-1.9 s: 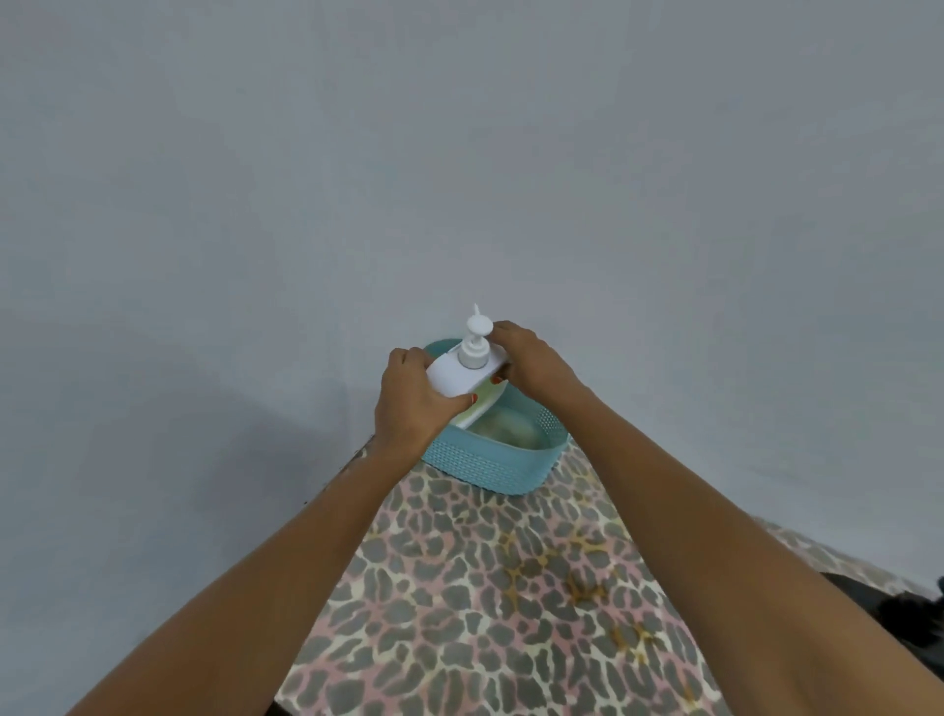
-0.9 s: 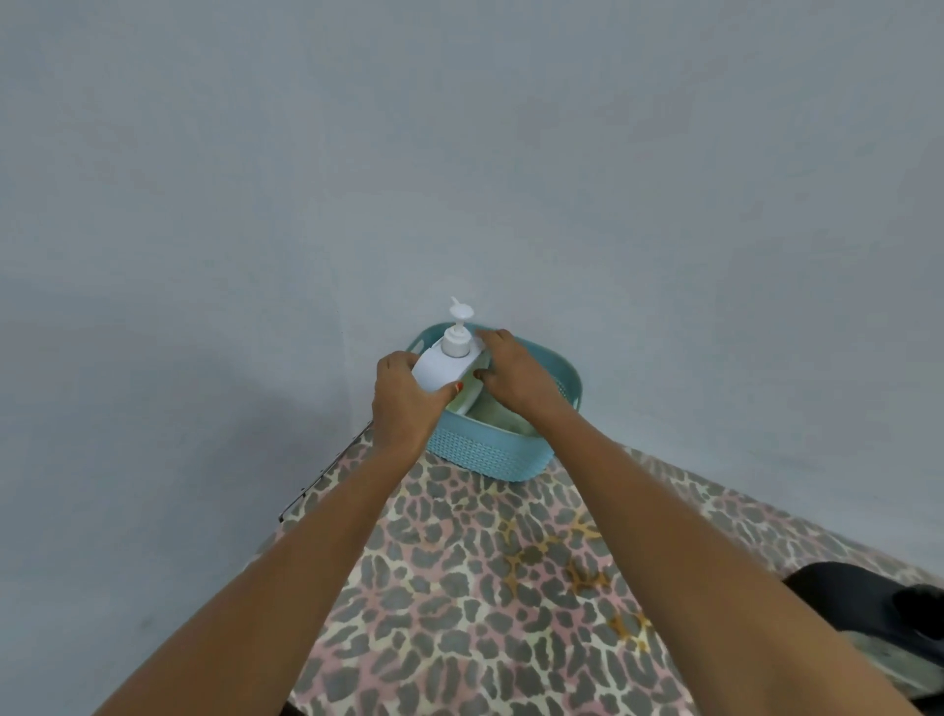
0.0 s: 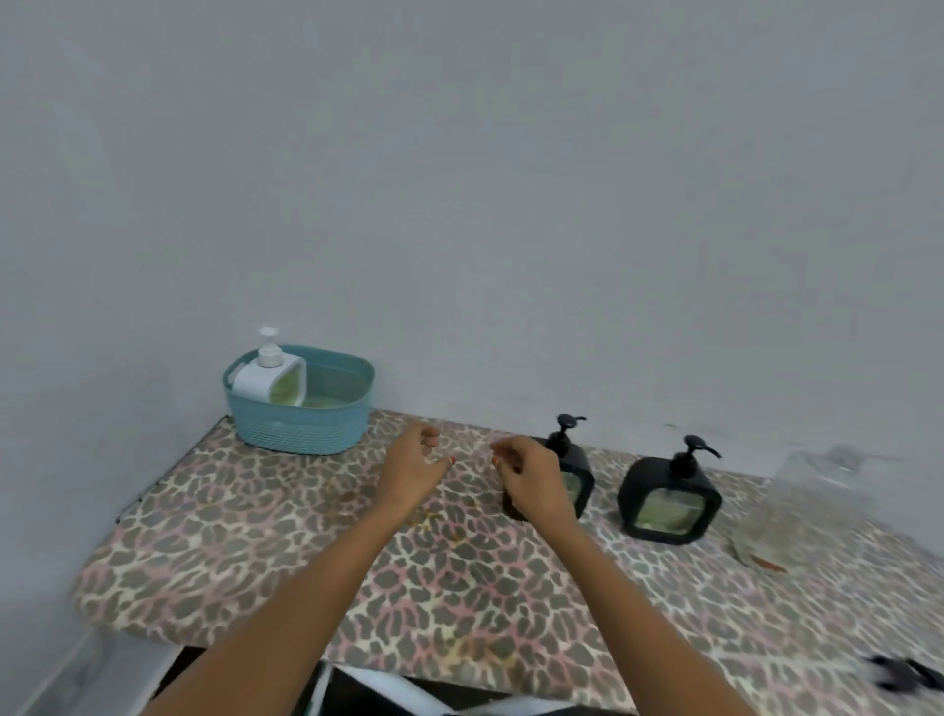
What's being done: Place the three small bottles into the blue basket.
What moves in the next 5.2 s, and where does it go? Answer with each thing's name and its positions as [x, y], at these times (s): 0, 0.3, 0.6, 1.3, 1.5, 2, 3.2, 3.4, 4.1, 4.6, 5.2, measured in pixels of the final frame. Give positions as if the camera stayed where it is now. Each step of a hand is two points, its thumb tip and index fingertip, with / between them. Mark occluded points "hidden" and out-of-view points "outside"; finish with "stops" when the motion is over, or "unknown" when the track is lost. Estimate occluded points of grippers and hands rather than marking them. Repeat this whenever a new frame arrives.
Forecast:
small black pump bottle: [561, 477] [547, 484] [546, 484] [524, 468] [498, 449] [405, 382] [316, 382] [316, 381] [303, 381] stops
left hand: [455, 455]/[436, 433] [525, 470]/[507, 433] [542, 473]/[523, 431] [515, 462]/[501, 420] [486, 443]/[472, 399] [388, 373]/[370, 339] [319, 387]/[282, 365] [310, 384]/[278, 360] [357, 400]/[345, 388] [458, 457]/[448, 438] [610, 493]/[595, 468]
right hand: [496, 452]/[492, 440] [576, 461]/[580, 445] [564, 480]/[583, 440] [542, 465]/[554, 426] [517, 447]/[526, 404] [424, 378]/[422, 331] [329, 369]/[307, 357] [338, 373]/[308, 363] [390, 383]/[388, 371] [500, 446]/[501, 431] [701, 506]/[706, 488]

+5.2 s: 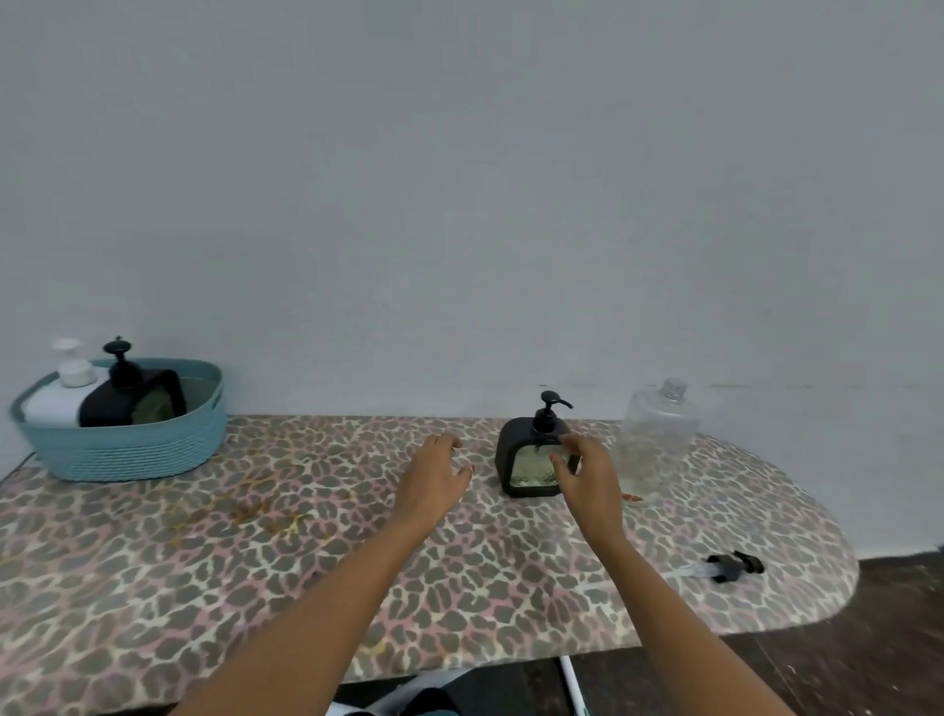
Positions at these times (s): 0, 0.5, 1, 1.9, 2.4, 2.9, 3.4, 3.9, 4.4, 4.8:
small black pump bottle: [535, 456] [541, 456] [540, 457] [386, 433] [243, 396] [163, 349] [164, 359] [174, 388] stops
left hand: [472, 458]/[459, 436] [527, 452]/[505, 415] [528, 452]/[515, 421] [367, 429]/[351, 389] [218, 396]/[193, 362] [155, 354]/[109, 332] [171, 364]/[125, 359] [175, 392]/[128, 387] [175, 394]/[127, 386] [172, 396]/[135, 391]
right hand: [555, 455]/[561, 438] [557, 457]/[580, 421] [554, 463]/[566, 423] [405, 433]/[414, 388] [270, 395]/[277, 345] [208, 344]/[185, 305] [206, 352]/[166, 327] [201, 371]/[177, 363] [205, 379]/[181, 373] [202, 388]/[177, 367]

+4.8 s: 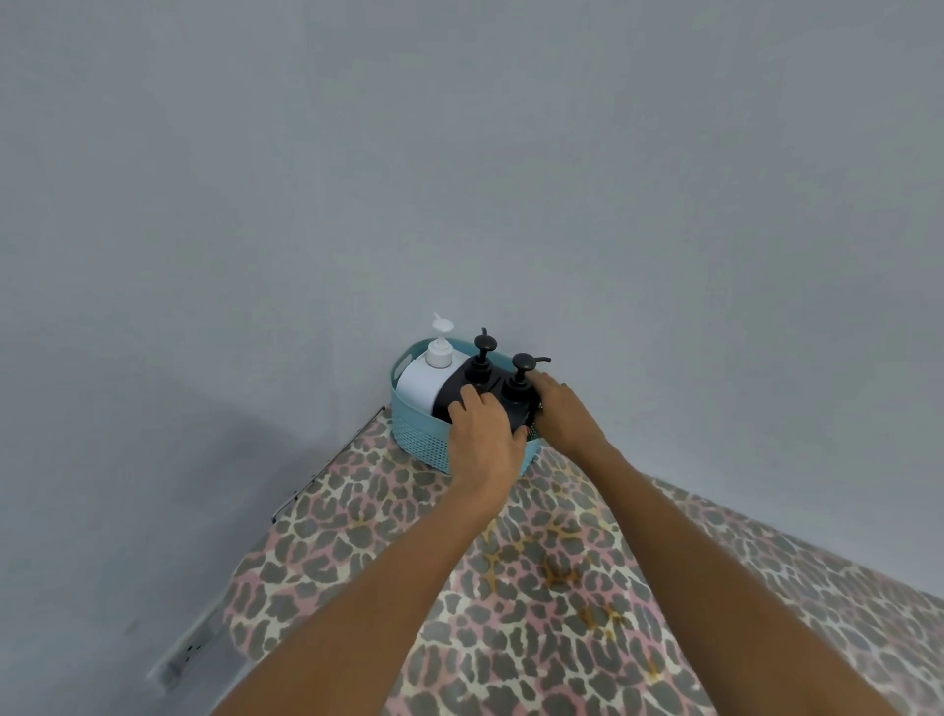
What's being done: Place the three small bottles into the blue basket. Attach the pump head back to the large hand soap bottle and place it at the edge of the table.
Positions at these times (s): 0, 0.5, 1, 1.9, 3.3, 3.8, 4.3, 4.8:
large clear soap bottle: outside outside outside outside [881, 667] [825, 685] [813, 676] [791, 665]
left hand: [522, 415]/[488, 395] [597, 464]/[571, 413] [818, 601]/[776, 534] outside outside/[910, 620] outside/[844, 634] outside/[840, 627] outside/[836, 631]
right hand: [535, 405]/[515, 371] [634, 447]/[641, 410] [900, 613]/[918, 560] outside outside outside outside outside

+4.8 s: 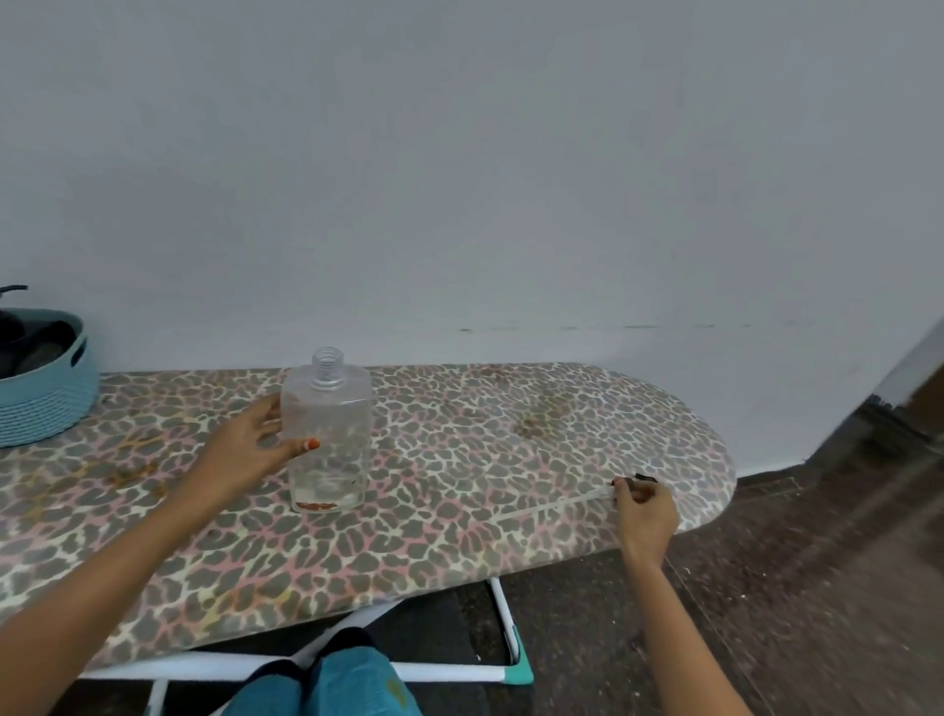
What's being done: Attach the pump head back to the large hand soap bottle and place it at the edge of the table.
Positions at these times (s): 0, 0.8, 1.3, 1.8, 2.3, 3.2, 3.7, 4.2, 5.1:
black pump head with tube: [637, 487] [621, 445] [533, 268] [484, 137] [392, 274] [358, 356] stops
right hand: [621, 477]/[627, 487] [610, 436]/[617, 449] [496, 259]/[517, 251] [425, 114]/[457, 100] [337, 277]/[362, 244] [309, 365]/[333, 335] [301, 370]/[330, 327] [294, 366]/[336, 340] [321, 376]/[324, 338]

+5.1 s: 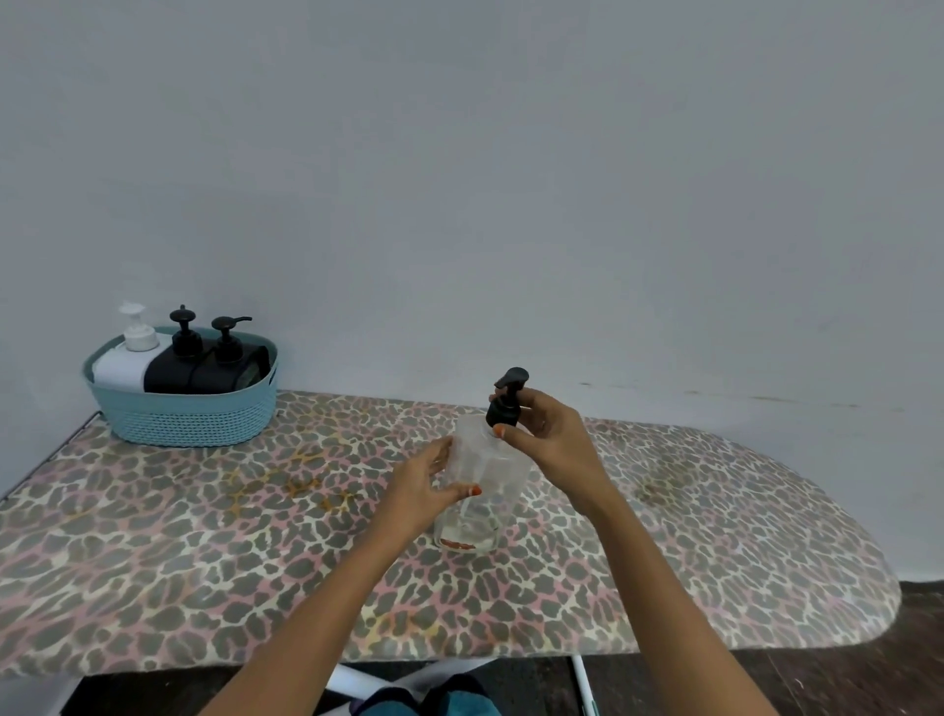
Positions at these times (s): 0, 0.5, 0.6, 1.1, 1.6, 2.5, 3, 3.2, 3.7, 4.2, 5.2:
large clear soap bottle: [482, 484] [483, 483] [483, 483] [483, 485] [481, 485] [481, 484] [484, 478] [483, 480] [544, 442] [637, 403] [622, 399]
black pump head with tube: [504, 410] [505, 410] [505, 411] [505, 410] [504, 411] [506, 409] [503, 407] [501, 411] [561, 367] [659, 337] [643, 348]
left hand: [481, 486]/[454, 432] [481, 487]/[454, 432] [482, 487]/[454, 432] [481, 487]/[454, 432] [482, 487]/[457, 433] [484, 480]/[463, 429] [466, 527]/[445, 473] [464, 535]/[443, 482] [528, 501]/[508, 452] [619, 450]/[604, 408] [611, 431]/[597, 403]
right hand: [495, 427]/[496, 391] [493, 429]/[486, 390] [493, 427]/[492, 396] [492, 429]/[485, 392] [479, 423]/[483, 384] [490, 421]/[504, 383] [469, 536]/[494, 497] [462, 541]/[498, 500] [524, 502]/[554, 463] [614, 452]/[635, 425] [617, 442]/[633, 413]

